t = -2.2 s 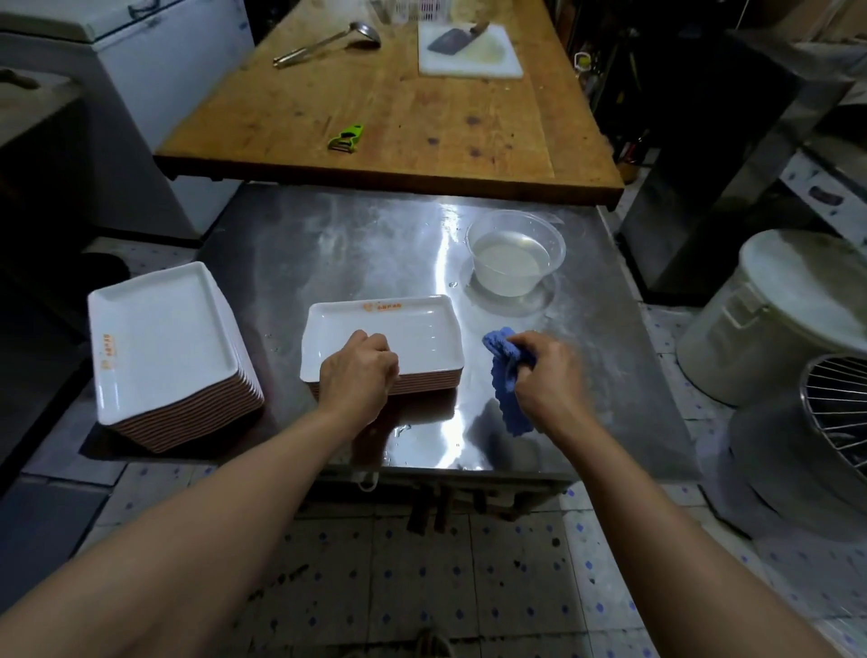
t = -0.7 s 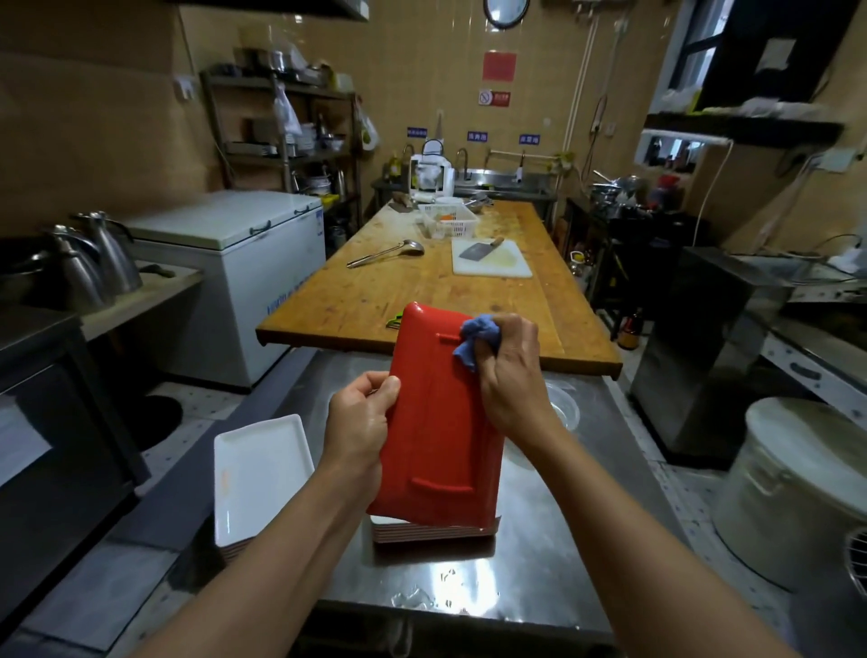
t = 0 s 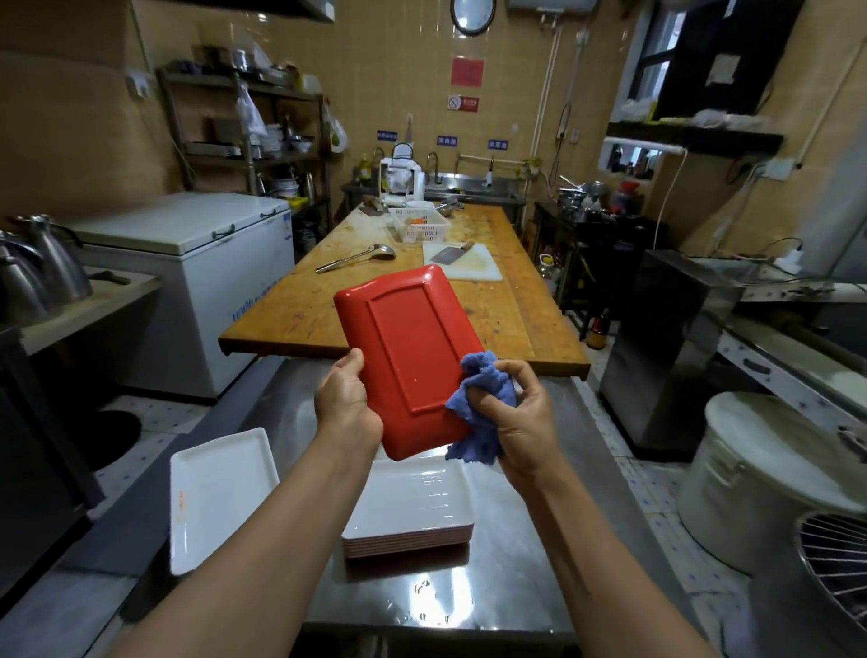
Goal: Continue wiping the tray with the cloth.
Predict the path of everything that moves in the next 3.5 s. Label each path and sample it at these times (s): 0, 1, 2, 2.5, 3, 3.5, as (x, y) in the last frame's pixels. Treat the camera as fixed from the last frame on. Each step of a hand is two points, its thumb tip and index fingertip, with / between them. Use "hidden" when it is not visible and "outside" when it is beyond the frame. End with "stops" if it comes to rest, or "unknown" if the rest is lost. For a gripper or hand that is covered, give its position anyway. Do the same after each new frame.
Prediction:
blue cloth: (480, 403) (478, 346) (381, 359) (409, 376) (377, 455) (340, 459)
red and white rectangular tray: (410, 360) (407, 383) (406, 399) (331, 402) (253, 420) (208, 474)
left hand: (363, 344)/(374, 343) (346, 327)/(360, 342) (341, 349)/(358, 343) (252, 365)/(268, 356) (155, 391)/(168, 388) (232, 506)/(220, 496)
right hand: (466, 392)/(480, 378) (480, 361)/(464, 343) (350, 365)/(347, 320) (406, 383)/(408, 355) (387, 434)/(368, 431) (345, 435)/(322, 427)

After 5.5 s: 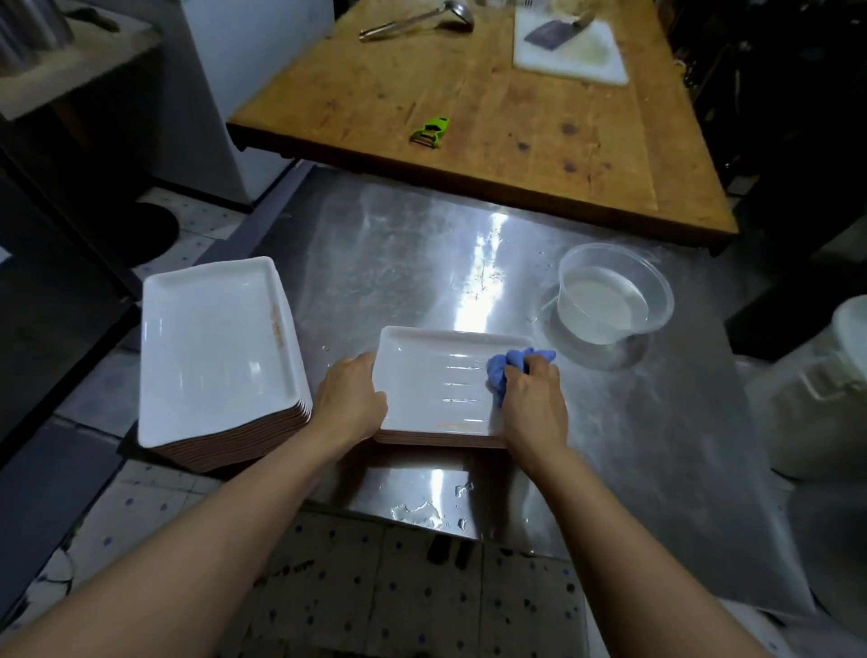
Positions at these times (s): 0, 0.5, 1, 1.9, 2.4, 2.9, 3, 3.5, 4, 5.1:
blue cloth: hidden (442, 344) (404, 363) (500, 393) (438, 356) (521, 411) (526, 413) (587, 428) (603, 434) (566, 194)
red and white rectangular tray: (458, 384) (458, 384) (458, 384) (458, 384) (458, 384) (458, 384) (458, 384) (456, 379) (459, 370) (470, 403)
left hand: (372, 391)/(379, 369) (376, 393)/(378, 376) (382, 394)/(377, 378) (385, 398)/(373, 358) (386, 394)/(373, 362) (376, 398)/(370, 363) (377, 398)/(370, 361) (485, 433)/(471, 416) (468, 395)/(471, 397) (393, 322)/(422, 351)

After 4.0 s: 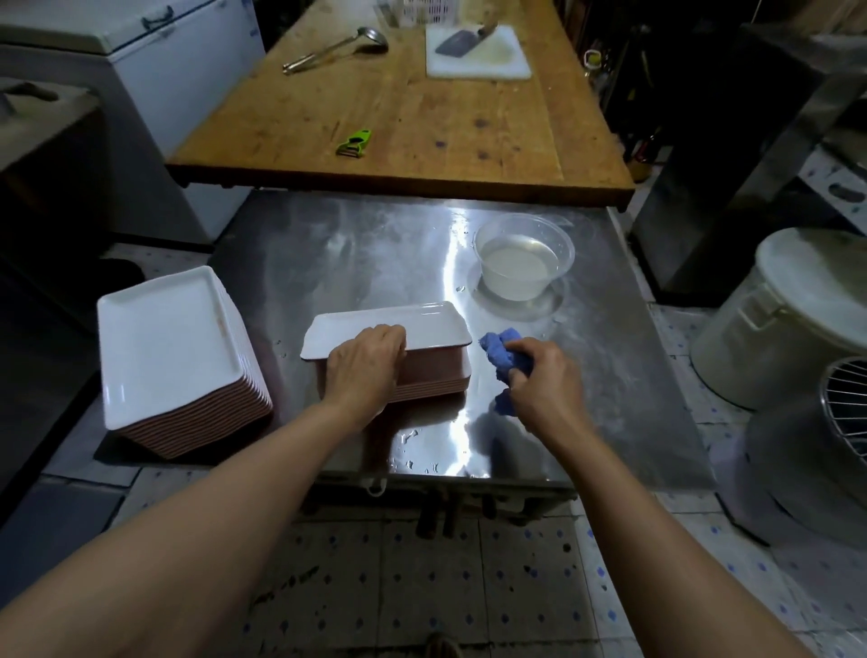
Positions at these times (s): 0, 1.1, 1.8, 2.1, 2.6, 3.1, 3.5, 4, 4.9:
blue cloth: (504, 358) (335, 139) (400, 212) (464, 251) (479, 204) (422, 183) (322, 191) (285, 122) (307, 307)
red and white rectangular tray: (386, 332) (333, 319) (310, 173) (349, 191) (328, 235) (336, 181) (365, 192) (274, 227) (91, 276)
left hand: (390, 348)/(393, 349) (249, 250)/(265, 261) (208, 139)/(203, 142) (255, 162)/(265, 162) (199, 124)/(254, 128) (228, 126)/(229, 136) (227, 130)/(260, 142) (128, 164)/(162, 160) outside
right hand: (519, 372)/(503, 349) (326, 167)/(351, 143) (381, 205)/(398, 174) (445, 229)/(460, 184) (447, 202)/(432, 145) (429, 230)/(409, 177) (261, 242)/(251, 165) (272, 142)/(267, 83) (312, 272)/(297, 281)

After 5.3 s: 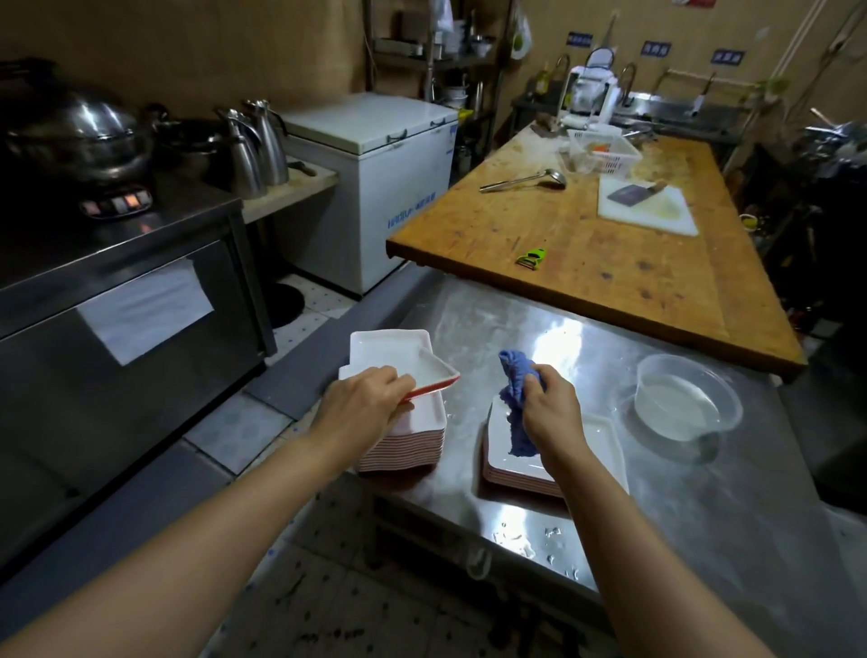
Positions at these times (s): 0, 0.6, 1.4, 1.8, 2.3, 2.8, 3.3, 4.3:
blue cloth: (518, 396) (531, 414) (562, 415) (518, 403) (546, 417) (602, 456) (527, 450) (570, 448)
red and white rectangular tray: (398, 364) (395, 389) (394, 381) stops
left hand: (407, 403)/(402, 392) (370, 471)/(390, 435) (493, 427)/(485, 405) (496, 440)/(487, 417) (490, 441)/(489, 415) (486, 441)/(489, 416) (488, 434)/(499, 422) (488, 441)/(492, 415)
right hand: (530, 378)/(511, 377) (545, 394)/(529, 393) (571, 416)/(580, 405) (523, 409)/(525, 393) (544, 432)/(540, 416) (607, 469)/(597, 453) (516, 462)/(498, 450) (574, 469)/(559, 447)

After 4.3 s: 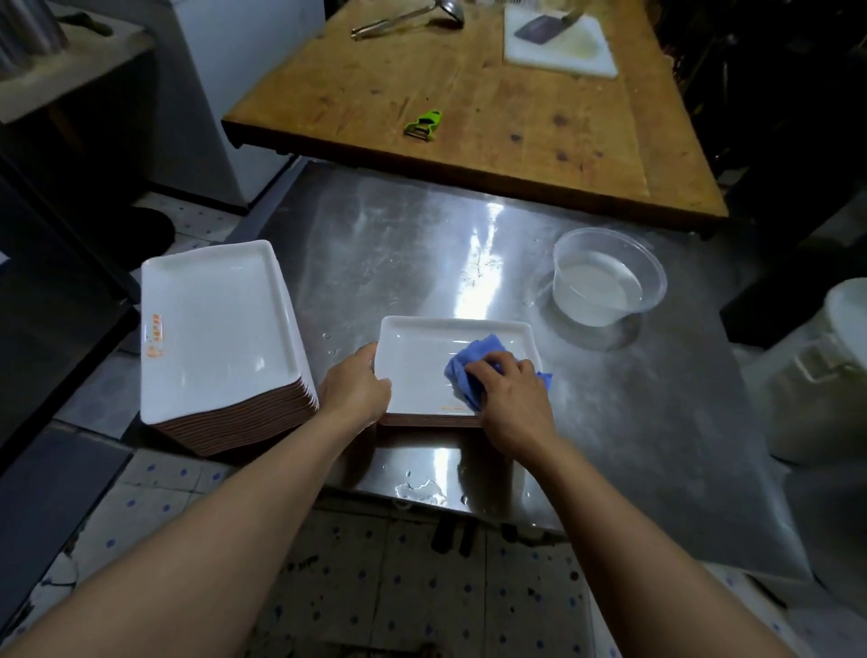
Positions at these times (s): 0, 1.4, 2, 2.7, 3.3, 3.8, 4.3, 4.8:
blue cloth: (480, 368) (599, 429) (626, 299) (558, 132) (552, 334) (621, 339) (696, 282) (648, 222)
red and white rectangular tray: (458, 366) (467, 362) (510, 346) (467, 328) (459, 201) (472, 256) (463, 270) (473, 239)
left hand: (381, 378)/(385, 342) (440, 410)/(460, 409) (470, 292)/(479, 309) (356, 242)/(392, 251) (320, 144)/(353, 145) (384, 55)/outside (453, 176)/(430, 109) (392, 184)/(405, 142)
right hand: (486, 392)/(467, 367) (611, 417)/(605, 421) (647, 309)/(650, 255) (574, 149)/(570, 102) (537, 314)/(581, 293) (591, 342)/(631, 265) (675, 311)/(672, 197) (646, 270)/(645, 176)

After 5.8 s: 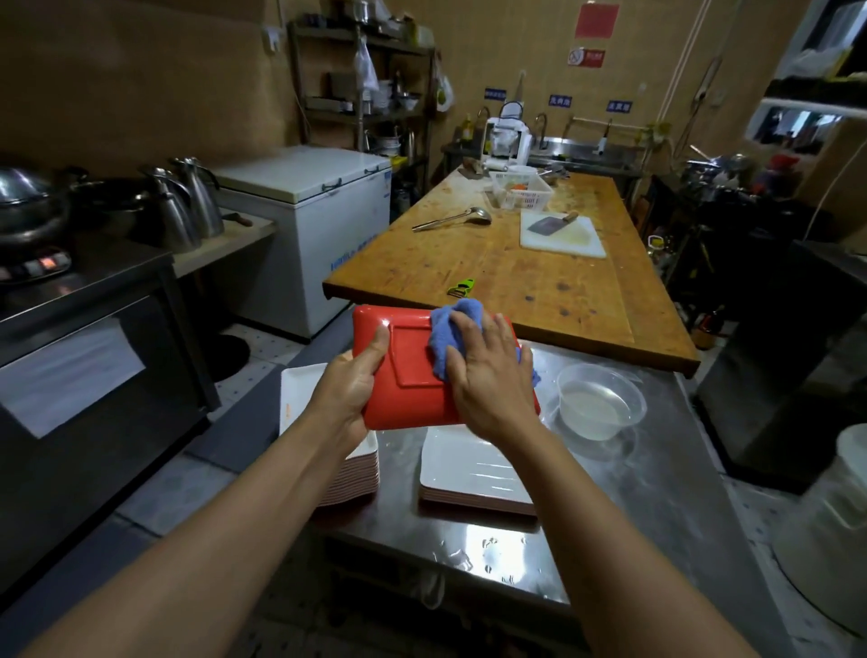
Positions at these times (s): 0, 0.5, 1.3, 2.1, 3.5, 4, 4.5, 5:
blue cloth: (455, 334) (479, 367) (434, 402) (440, 422) (511, 460) (455, 444) (441, 468) (491, 487)
red and white rectangular tray: (436, 366) (382, 377) (320, 392) (324, 414) stops
left hand: (386, 327)/(404, 340) (320, 348)/(338, 357) (331, 414)/(324, 407) (300, 494)/(315, 478) (420, 468)/(425, 451) (421, 470)/(432, 442) (416, 469)/(437, 448) (428, 470)/(425, 448)
right hand: (448, 344)/(451, 310) (487, 368)/(474, 378) (436, 379)/(427, 381) (441, 400)/(435, 400) (525, 458)/(524, 454) (456, 445)/(457, 428) (450, 472)/(430, 462) (495, 496)/(481, 484)

